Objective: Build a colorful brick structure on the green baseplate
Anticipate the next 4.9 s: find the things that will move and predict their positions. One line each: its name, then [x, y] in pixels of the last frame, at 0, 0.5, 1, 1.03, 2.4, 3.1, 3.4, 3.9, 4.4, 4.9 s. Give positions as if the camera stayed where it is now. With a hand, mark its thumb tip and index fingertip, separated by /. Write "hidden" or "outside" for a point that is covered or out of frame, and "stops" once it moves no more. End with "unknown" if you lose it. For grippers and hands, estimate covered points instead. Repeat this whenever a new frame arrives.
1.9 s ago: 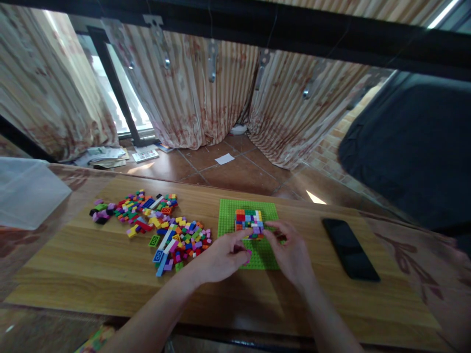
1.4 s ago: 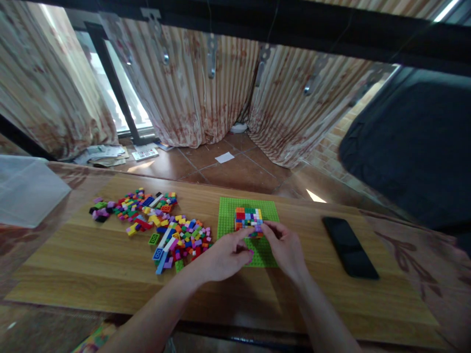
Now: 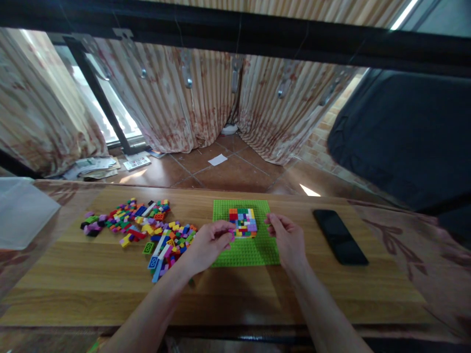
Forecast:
magenta brick: [233, 232] [234, 231] [238, 237] [239, 235] [255, 232] stops
dark green brick: hidden hidden hidden hidden hidden hidden hidden [206, 258] [207, 258] [254, 223]
left hand: [238, 236]/[239, 232] [239, 238]/[240, 227] [240, 238]/[240, 228] [238, 237]/[239, 227] [244, 247]/[254, 234] [244, 244]/[254, 233] [243, 245]/[255, 231] [193, 209]/[196, 199] [204, 215]/[209, 207] [219, 225]/[225, 217]
right hand: [272, 214]/[267, 218] [246, 237]/[240, 229] [241, 240]/[233, 234] [243, 238]/[236, 232] [256, 234]/[253, 233] [255, 228]/[254, 229] [255, 228]/[254, 230] [230, 256]/[227, 250] [210, 264]/[201, 251] [254, 228]/[255, 214]

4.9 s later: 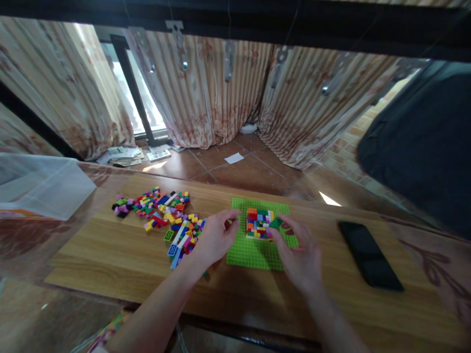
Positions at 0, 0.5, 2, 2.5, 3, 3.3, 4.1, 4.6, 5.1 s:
dark green brick: [276, 225] [266, 225] hidden [260, 228] stops
red brick: hidden hidden hidden hidden hidden [217, 249] [218, 247] [232, 242] hidden
left hand: [238, 222]/[244, 215] [248, 231]/[255, 224] [250, 241]/[259, 227] [238, 230]/[245, 219] [221, 214]/[226, 204] [216, 212]/[222, 203] [212, 210]/[219, 201] [238, 234]/[239, 235] [241, 248]/[244, 244]
right hand: [275, 230]/[277, 216] [269, 233]/[265, 217] [264, 233]/[259, 224] [285, 228]/[282, 211] [250, 248]/[243, 242] [226, 264]/[219, 260] [220, 254]/[218, 243] [233, 249]/[233, 240] [228, 253]/[231, 240]

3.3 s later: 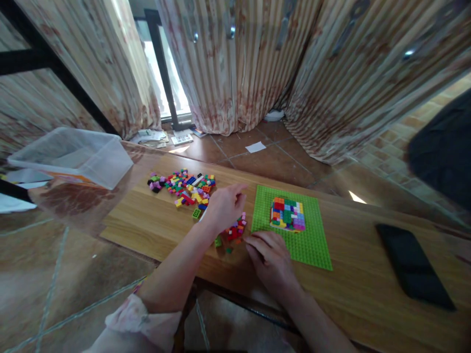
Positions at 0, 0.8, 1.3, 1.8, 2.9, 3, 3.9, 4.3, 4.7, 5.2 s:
red brick: [241, 230] [243, 229] [258, 226] hidden [253, 238] [248, 241] [243, 242] stops
lime green brick: [218, 241] [218, 241] [218, 241] [218, 241] [218, 241] [218, 241] [225, 237] [280, 211] stops
left hand: [243, 196]/[249, 187] [239, 193]/[245, 185] [268, 219]/[266, 220] [268, 232]/[270, 229] [250, 196]/[250, 197] [243, 191]/[244, 193] [243, 192]/[244, 192] [263, 210]/[267, 208] [269, 216]/[275, 210] [270, 221]/[276, 213]
right hand: [249, 246]/[242, 241] [245, 235]/[244, 225] [258, 233]/[259, 224] [253, 236]/[256, 224] [254, 243]/[249, 233] [248, 247]/[245, 235] [227, 241]/[225, 236] [281, 214]/[279, 209] [280, 212]/[279, 207] [290, 207]/[297, 199]

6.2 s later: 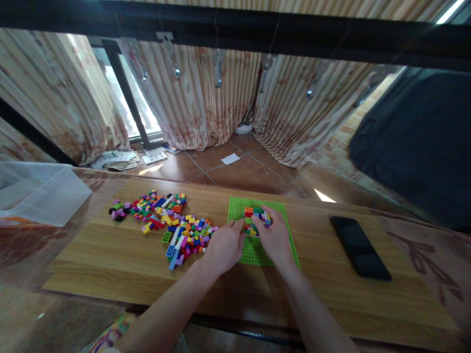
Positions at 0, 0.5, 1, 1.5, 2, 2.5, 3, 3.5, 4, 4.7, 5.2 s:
small green brick: [203, 272] [203, 272] [203, 272] [218, 261] [234, 249] [249, 238] [269, 221] [261, 223] stops
left hand: [242, 234]/[245, 223] [225, 219]/[231, 214] [198, 205]/[202, 199] [202, 208]/[208, 202] [207, 210]/[212, 206] [209, 212]/[214, 208] [211, 214]/[217, 211] [211, 214]/[216, 212] [212, 216]/[217, 214] [210, 215]/[216, 213] [208, 215]/[213, 216]
right hand: [258, 214]/[263, 206] [282, 212]/[278, 209] [220, 269]/[214, 267] [204, 275]/[200, 275] [274, 228]/[269, 222] [252, 239]/[248, 236] [274, 225]/[270, 223] [265, 226]/[262, 225] [263, 226]/[263, 224] [277, 221]/[276, 218] [220, 265]/[221, 256]

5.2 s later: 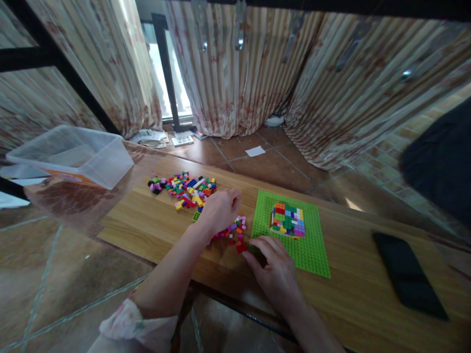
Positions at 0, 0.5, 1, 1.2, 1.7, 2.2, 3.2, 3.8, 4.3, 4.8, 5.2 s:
small pink brick: hidden hidden hidden [242, 231] [314, 233] [296, 221] [296, 221] [295, 219] stops
left hand: [238, 202]/[242, 203] [238, 201]/[242, 202] [240, 203]/[244, 202] [241, 204]/[246, 203] [244, 207]/[248, 207] stops
right hand: [246, 253]/[247, 244] [248, 245]/[242, 240] [245, 230]/[241, 227] [248, 233]/[243, 232] [317, 229]/[312, 223] [297, 226]/[294, 224] [298, 224]/[292, 224] [295, 222]/[293, 221] [295, 222]/[298, 214] [293, 223]/[297, 215] [314, 220]/[311, 218]

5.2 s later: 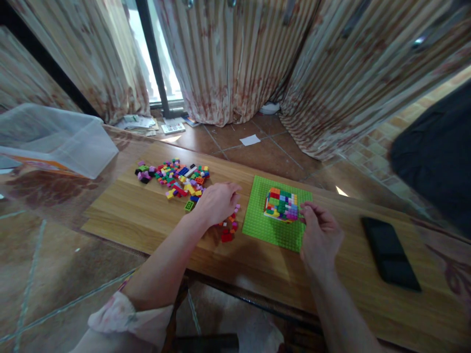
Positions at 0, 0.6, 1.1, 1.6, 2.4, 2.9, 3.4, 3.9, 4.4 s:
small light pink brick: hidden hidden hidden [267, 213] [275, 213] [292, 210] stops
left hand: [236, 195]/[242, 194] [237, 201]/[245, 194] [239, 203]/[244, 203] [273, 213]/[272, 211] [279, 217]/[278, 218] [266, 214]/[269, 212] unknown
right hand: [307, 207]/[303, 205] [257, 223]/[250, 218] [263, 222]/[256, 218] [269, 220]/[269, 213] [280, 217]/[273, 212] [296, 212]/[292, 211] [287, 214]/[284, 214] stops

